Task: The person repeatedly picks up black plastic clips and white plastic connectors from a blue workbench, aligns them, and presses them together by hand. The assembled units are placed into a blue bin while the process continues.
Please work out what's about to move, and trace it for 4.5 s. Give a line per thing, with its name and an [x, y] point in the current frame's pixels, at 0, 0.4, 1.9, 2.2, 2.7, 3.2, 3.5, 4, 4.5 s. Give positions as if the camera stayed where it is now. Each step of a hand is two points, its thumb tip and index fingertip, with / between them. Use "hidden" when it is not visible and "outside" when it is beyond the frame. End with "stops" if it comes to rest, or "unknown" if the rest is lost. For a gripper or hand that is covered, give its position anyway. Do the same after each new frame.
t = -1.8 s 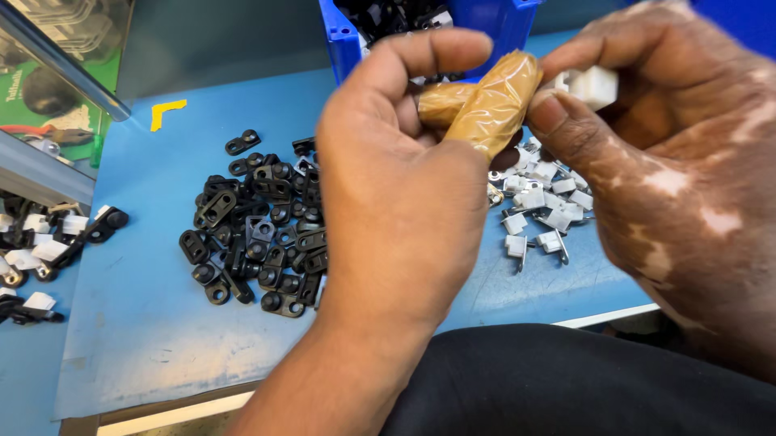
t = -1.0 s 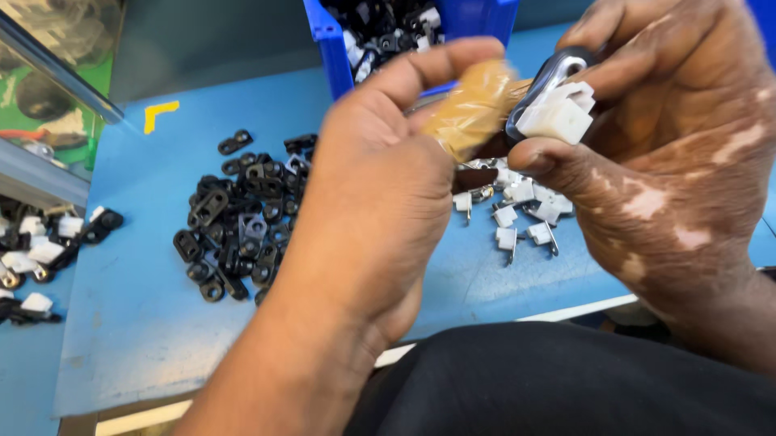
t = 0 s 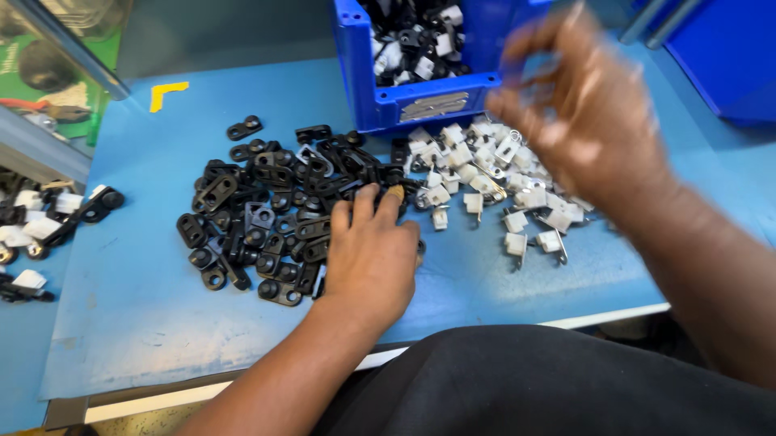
white plastic connector with metal plate: [440, 218] [454, 199] [528, 94] [526, 66] [544, 79] [555, 87] [582, 61] [553, 97] [532, 117]
black oval clip: hidden [411, 196] [498, 119] [538, 135] [509, 144] [510, 145] [510, 123] [511, 110] [511, 97]
left hand: [417, 248]/[413, 224] [408, 205]/[412, 191] [449, 101]/[488, 120] [483, 131]/[488, 80] [476, 117]/[474, 79] [493, 107]/[483, 99] [492, 73]/[479, 63] [493, 89]/[468, 30] [460, 115]/[464, 78]
right hand: [485, 108]/[514, 64] [453, 210]/[457, 196] [536, 116]/[542, 60] [536, 80]/[534, 40] [529, 122]/[566, 64] [550, 123]/[585, 82] [544, 87]/[565, 54] [516, 106]/[521, 60] [500, 155]/[569, 87]

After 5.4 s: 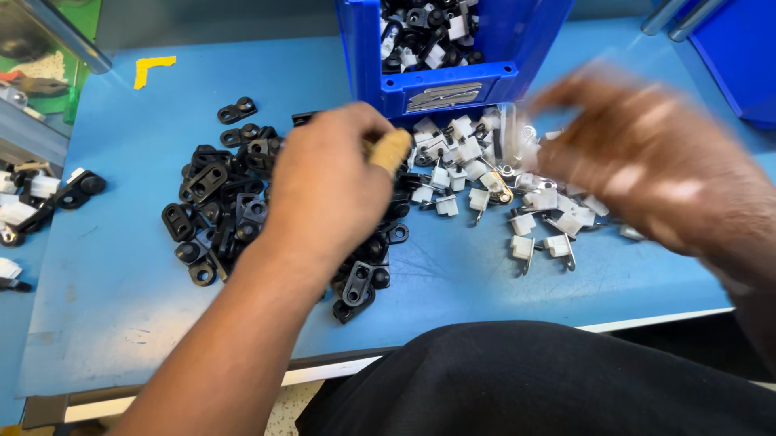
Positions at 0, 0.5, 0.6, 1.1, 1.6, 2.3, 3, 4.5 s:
white plastic connector with metal plate: hidden [452, 202] [477, 191] [541, 94] [534, 87] [591, 42] [660, 46] hidden
black oval clip: hidden [389, 159] [404, 163] [485, 131] [537, 138] [540, 74] hidden hidden
left hand: [395, 152]/[384, 145] [369, 176]/[389, 130] [366, 165]/[395, 146] [453, 103]/[488, 126] [512, 111]/[521, 72] [499, 92]/[502, 53] [542, 76]/outside [408, 191]/[399, 169]
right hand: [520, 164]/[512, 113] [468, 217]/[462, 202] [487, 194]/[460, 176] [545, 121]/[552, 66] [535, 106]/[529, 61] [578, 104]/[601, 50] [614, 64]/[606, 55] [437, 195]/[435, 151]

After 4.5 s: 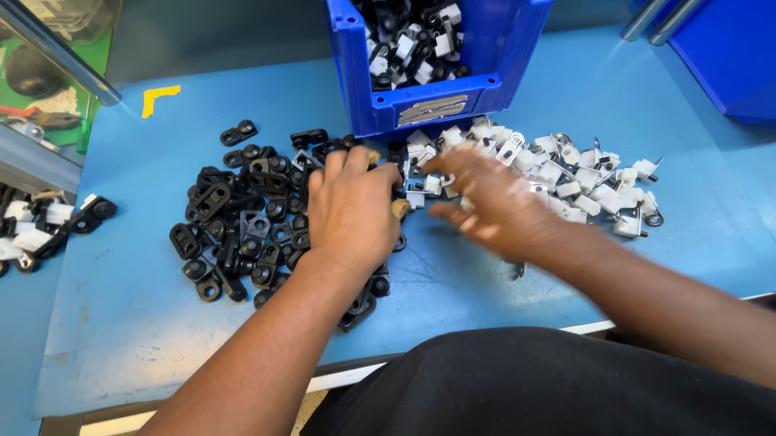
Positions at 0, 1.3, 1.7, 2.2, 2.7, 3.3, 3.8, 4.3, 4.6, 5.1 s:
white plastic connector with metal plate: hidden [510, 118] [502, 113] [527, 119] [581, 70] [612, 61] [559, 126] [548, 116] [522, 158] hidden
black oval clip: hidden [470, 134] [510, 168] [486, 179] [507, 107] [535, 68] [571, 73] [530, 100] [502, 141] hidden
left hand: [404, 206]/[395, 184] [429, 132]/[464, 153] [488, 138]/[479, 100] [488, 119]/[479, 79] [481, 107]/[474, 92] [506, 85]/[496, 38] [524, 107]/[523, 43] [495, 118]/[492, 102] [463, 146]/[476, 87] [427, 216]/[409, 195]
right hand: [432, 209]/[429, 166] [525, 141]/[535, 95] [503, 133]/[497, 94] [509, 148]/[548, 84] [537, 100]/[573, 52] [577, 97]/[577, 76] [524, 155]/[606, 81] [519, 166]/[578, 98] [488, 205]/[529, 144] [460, 197]/[464, 163]

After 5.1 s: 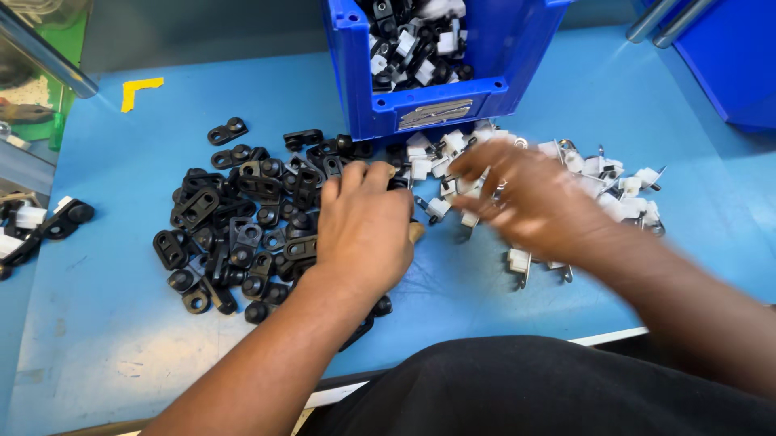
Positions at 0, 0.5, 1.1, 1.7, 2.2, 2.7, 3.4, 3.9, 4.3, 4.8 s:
white plastic connector with metal plate: hidden [444, 180] [506, 125] [515, 137] [528, 113] [558, 95] [574, 76] [525, 132] [513, 140] [500, 162]
black oval clip: hidden [399, 181] [468, 190] [507, 162] [489, 183] [502, 154] hidden hidden [489, 115] [473, 170]
left hand: [423, 224]/[404, 203] [390, 203]/[394, 155] [429, 168]/[451, 167] [457, 161]/[478, 148] [465, 150]/[466, 125] [473, 129]/[469, 105] [459, 116]/[438, 72] [471, 83]/[475, 22] [446, 109]/[465, 50] [454, 136]/[467, 64]
right hand: [455, 205]/[459, 171] [464, 188]/[451, 175] [512, 142]/[501, 117] [522, 156]/[516, 120] [521, 154]/[555, 88] [550, 135]/[565, 77] [545, 124]/[557, 76] [520, 176]/[568, 99] [508, 184]/[553, 113] [509, 184]/[545, 99]

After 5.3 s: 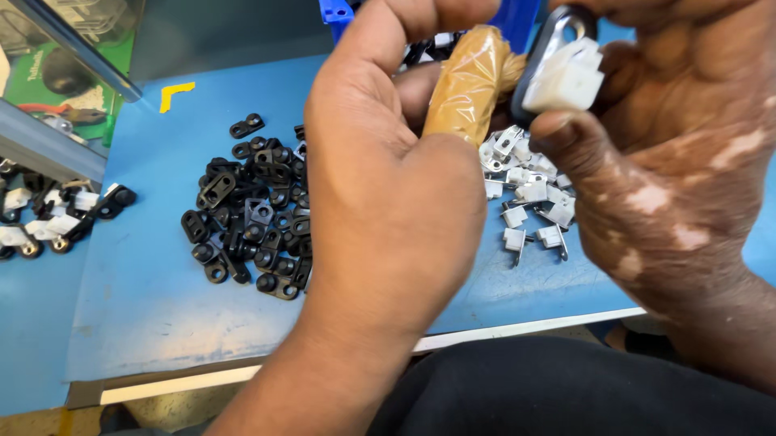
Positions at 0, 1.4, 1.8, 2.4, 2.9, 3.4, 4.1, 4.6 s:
white plastic connector with metal plate: hidden hidden hidden [455, 169] [507, 107] [520, 74] [567, 59] [615, 55]
black oval clip: hidden [396, 167] [384, 194] [409, 184] [470, 126] [479, 77] [512, 97] [530, 78]
left hand: [481, 122]/[483, 39] [381, 184]/[399, 145] [369, 202]/[381, 164] [385, 182]/[397, 151] [429, 123]/[461, 146] [490, 119]/[482, 54] [480, 100]/[476, 87] [512, 36]/outside
right hand: [545, 131]/[610, 38] [443, 169]/[462, 138] [450, 208]/[446, 176] [449, 190]/[443, 159] [512, 129]/[506, 92] [528, 105]/[527, 57] [545, 77]/[571, 37] [541, 41]/[546, 46]

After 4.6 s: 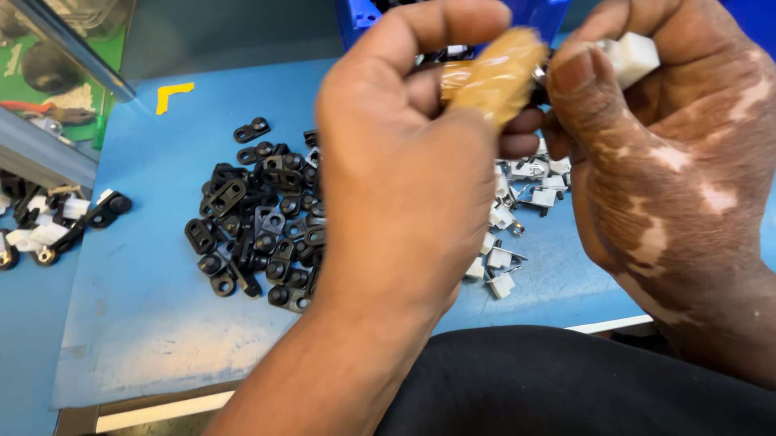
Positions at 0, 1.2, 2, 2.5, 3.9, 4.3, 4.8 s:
white plastic connector with metal plate: [626, 58] [495, 32] hidden hidden hidden hidden hidden
black oval clip: [542, 80] [504, 9] hidden hidden hidden hidden hidden
white plastic connector with metal plate: hidden hidden [479, 172] [500, 110] [558, 45] [611, 28] [545, 78]
black oval clip: hidden hidden [400, 167] [467, 139] [508, 128] [530, 72] [507, 107]
left hand: [525, 39]/outside [426, 220]/[415, 193] [386, 160]/[404, 147] [438, 105]/[469, 128] [491, 95]/[484, 57] [504, 40]/[493, 12] [503, 39]/outside
right hand: [554, 43]/[557, 49] [516, 136]/[527, 65] [483, 189]/[476, 168] [510, 136]/[520, 88] [540, 81]/[565, 27] [591, 83]/[556, 36] [552, 100]/[553, 46]

